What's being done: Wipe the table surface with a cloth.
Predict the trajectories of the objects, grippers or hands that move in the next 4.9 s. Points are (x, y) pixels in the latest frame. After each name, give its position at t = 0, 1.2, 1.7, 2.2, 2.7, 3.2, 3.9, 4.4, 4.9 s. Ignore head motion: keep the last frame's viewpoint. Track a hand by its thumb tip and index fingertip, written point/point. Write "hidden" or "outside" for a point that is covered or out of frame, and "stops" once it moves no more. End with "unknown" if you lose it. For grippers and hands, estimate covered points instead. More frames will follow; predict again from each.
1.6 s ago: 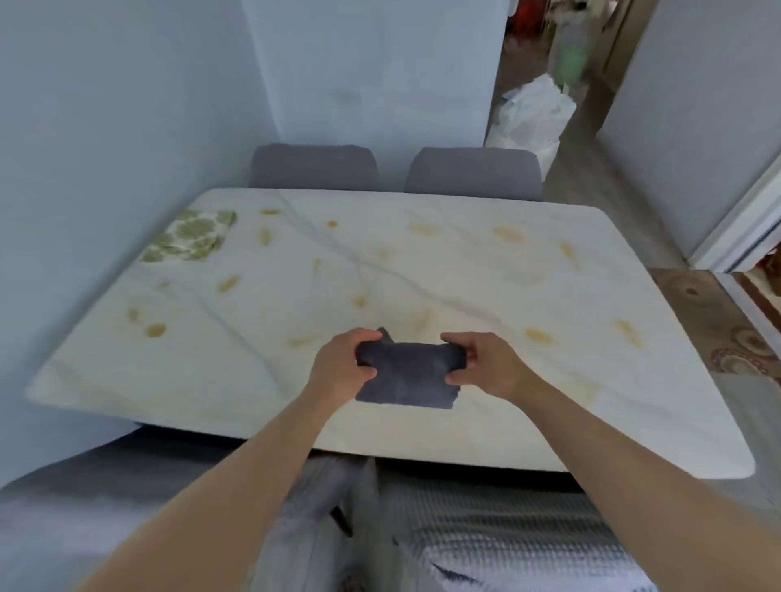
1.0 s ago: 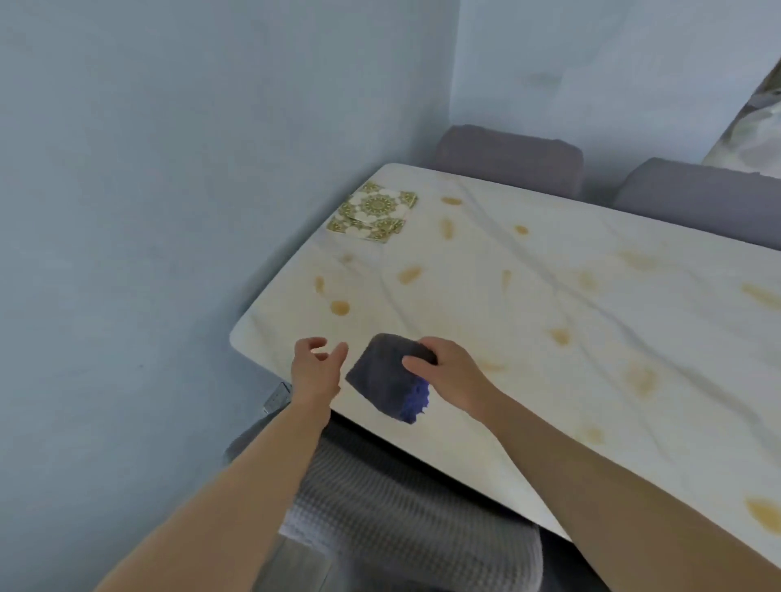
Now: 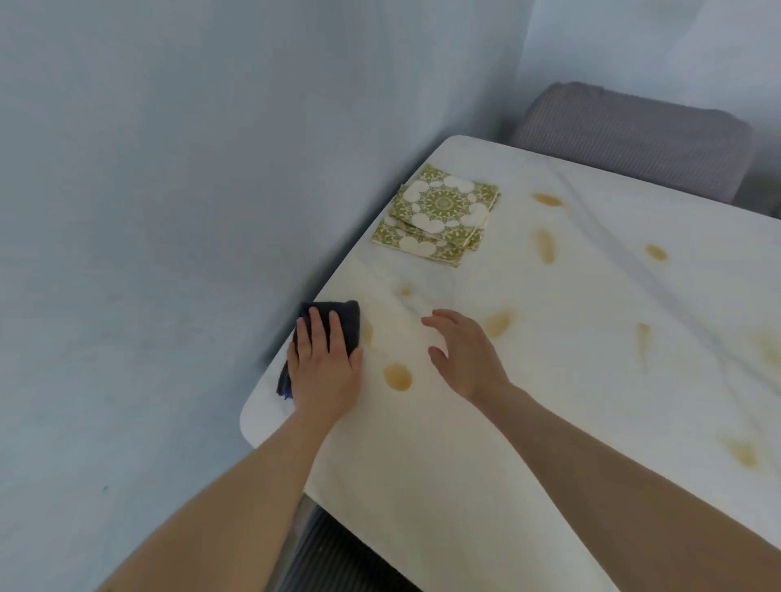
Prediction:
dark gray folded cloth: (322, 344) (432, 174) (466, 188) (472, 150) (533, 230) (534, 268) (404, 251) (404, 252) (329, 320)
green and white patterned folded mats: (438, 215) (547, 148) (597, 147) (615, 152) (636, 167) (614, 193) (478, 167) (453, 202) (456, 206)
left hand: (357, 346)/(329, 319) (453, 176)/(447, 151) (477, 203)/(491, 189) (490, 156)/(490, 137) (535, 245)/(559, 236) (537, 285)/(560, 276) (413, 269)/(429, 249) (414, 267)/(431, 247) (346, 337)/(349, 310)
right hand: (435, 346)/(425, 316) (533, 176)/(550, 154) (575, 175)/(592, 157) (605, 171)/(613, 160) (626, 183)/(633, 175) (617, 200)/(615, 198) (475, 190)/(485, 172) (464, 208)/(487, 194) (485, 387)/(497, 350)

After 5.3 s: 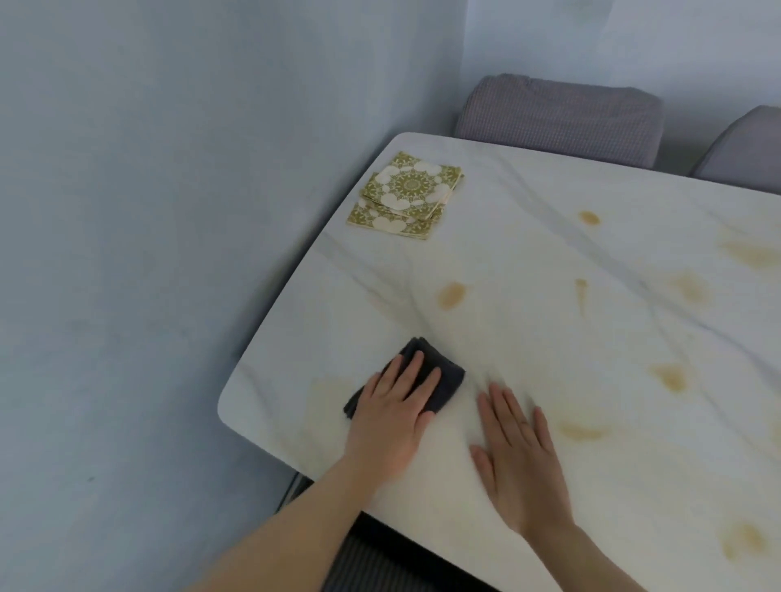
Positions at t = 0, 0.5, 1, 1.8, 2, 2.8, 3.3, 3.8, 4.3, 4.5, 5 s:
dark gray folded cloth: (408, 385) (377, 429) (290, 357) (416, 269) (464, 304) (575, 443) (430, 464) (550, 493) (608, 510) (464, 454) (734, 576)
left hand: (429, 411)/(433, 376) (407, 455)/(391, 411) (320, 358)/(294, 327) (439, 275)/(429, 247) (474, 323)/(489, 304) (596, 486)/(599, 444) (470, 469)/(433, 422) (593, 502)/(547, 444) (632, 538)/(621, 480) (485, 462)/(468, 413) outside/(754, 536)
right hand: (479, 436)/(490, 398) (480, 439)/(491, 400) (483, 442)/(491, 399) (497, 337)/(518, 302) (496, 337)/(519, 302) (627, 482)/(650, 449) (638, 487)/(658, 444) outside outside outside outside

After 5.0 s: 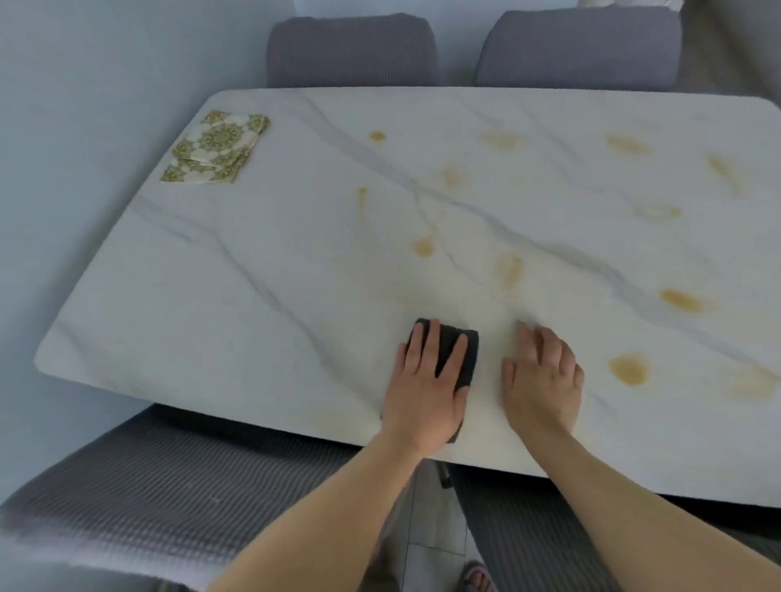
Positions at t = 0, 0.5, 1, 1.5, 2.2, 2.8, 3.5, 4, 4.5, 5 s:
dark gray folded cloth: (439, 369) (324, 276) (334, 270) (460, 275) (397, 185) (408, 266) (425, 368) (617, 408) (417, 387) (735, 403)
left hand: (462, 384)/(456, 339) (347, 271)/(316, 249) (351, 275)/(340, 251) (483, 288)/(480, 255) (414, 185)/(400, 159) (416, 275)/(424, 247) (444, 376)/(427, 340) (660, 418)/(613, 370) (438, 380)/(397, 360) (770, 419)/(741, 363)
right hand: (511, 360)/(530, 329) (524, 307)/(552, 279) (521, 305)/(550, 280) (523, 307)/(552, 280) (525, 310)/(553, 282) (524, 308)/(551, 284) (675, 368)/(678, 319) outside (778, 402)/outside outside

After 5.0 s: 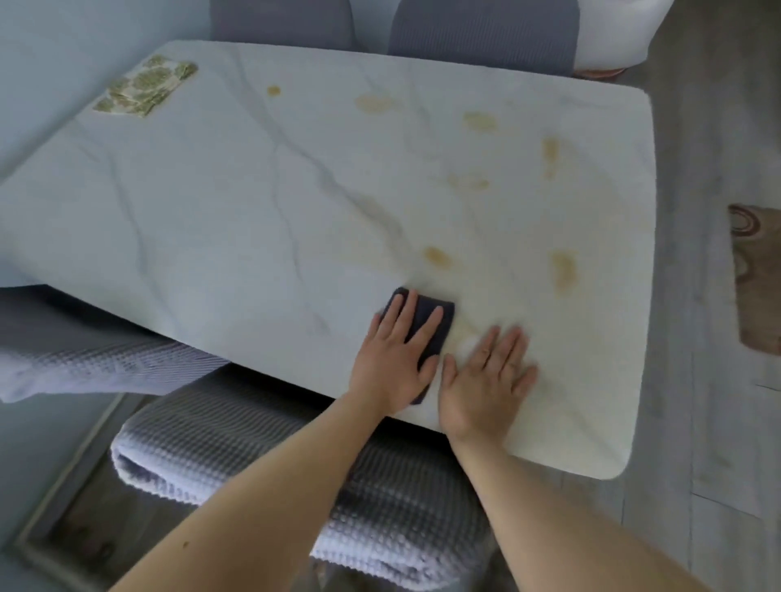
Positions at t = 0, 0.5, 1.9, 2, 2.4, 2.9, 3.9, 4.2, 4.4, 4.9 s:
dark gray folded cloth: (414, 338) (421, 344) (529, 395) (529, 395) (550, 387) (573, 333) (569, 344) (510, 230) (535, 182) (455, 324)
left hand: (434, 355)/(435, 308) (451, 340)/(417, 303) (550, 380)/(494, 370) (549, 381)/(493, 371) (560, 358)/(504, 373) (568, 316)/(547, 347) (560, 324)/(539, 358) (508, 208)/(477, 221) (552, 167)/(516, 169) (444, 302)/(428, 341)
right hand: (451, 355)/(498, 329) (536, 389)/(550, 338) (624, 364)/(567, 343) (631, 361)/(567, 345) (635, 355)/(575, 348) (595, 152)/(561, 141) (590, 140)/(560, 126) (545, 128)/(523, 112) (538, 129)/(519, 112) (537, 128)/(519, 110)

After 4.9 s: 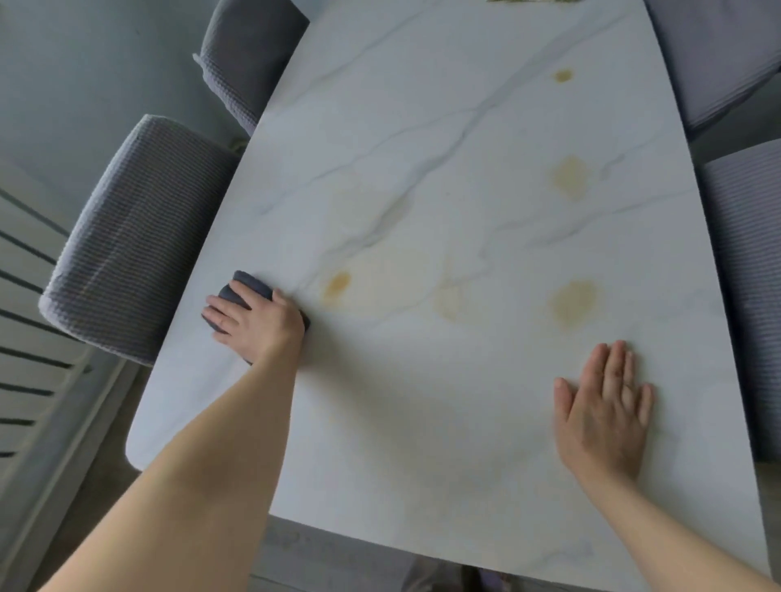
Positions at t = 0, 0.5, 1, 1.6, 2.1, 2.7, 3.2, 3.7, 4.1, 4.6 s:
dark gray folded cloth: (259, 310) (467, 345) (290, 252) (525, 315) (444, 202) (458, 335) (522, 469) (386, 493) (604, 536) (679, 568)
left hand: (273, 294)/(235, 286) (487, 366)/(487, 324) (306, 242)/(273, 229) (543, 337)/(555, 304) (463, 200)/(445, 172) (468, 346)/(473, 310) (554, 459)/(516, 413) (401, 479)/(357, 455) (637, 519)/(568, 491) (687, 532)/(615, 541)
right hand: (568, 381)/(610, 356) (567, 382)/(609, 357) (567, 382)/(610, 356) (569, 377)/(608, 355) (569, 380)/(609, 353) (569, 382)/(606, 357) (621, 426)/(616, 368) (637, 443)/(618, 383) (640, 448)/(617, 390) (733, 438)/(658, 408)

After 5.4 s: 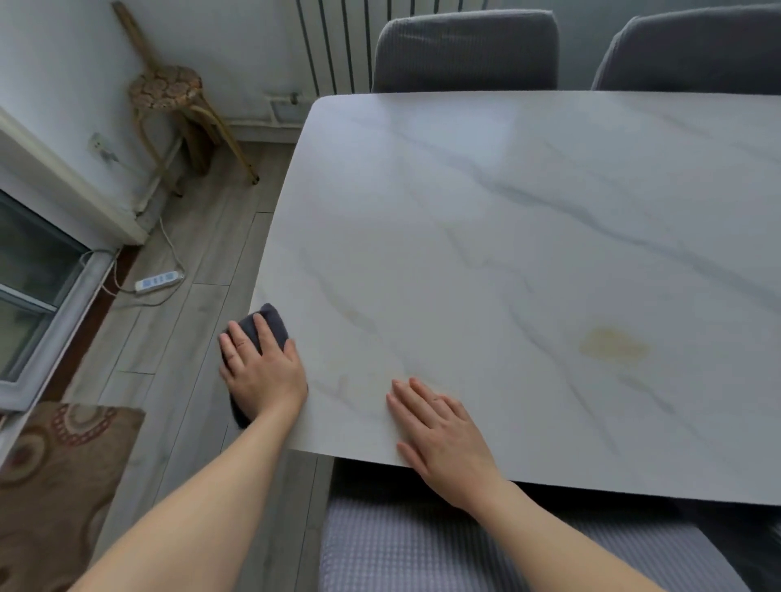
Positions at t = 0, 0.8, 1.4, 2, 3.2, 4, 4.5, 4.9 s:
dark gray folded cloth: (259, 358) (385, 406) (542, 389) (654, 354) (758, 373) outside outside outside
left hand: (289, 343)/(254, 318) (413, 404)/(380, 367) (580, 407)/(552, 366) (691, 364)/(666, 326) outside/(753, 348) outside outside outside
right hand: (400, 445)/(393, 401) (606, 473)/(576, 423) (675, 422)/(679, 378) (698, 413)/(702, 375) outside outside outside outside

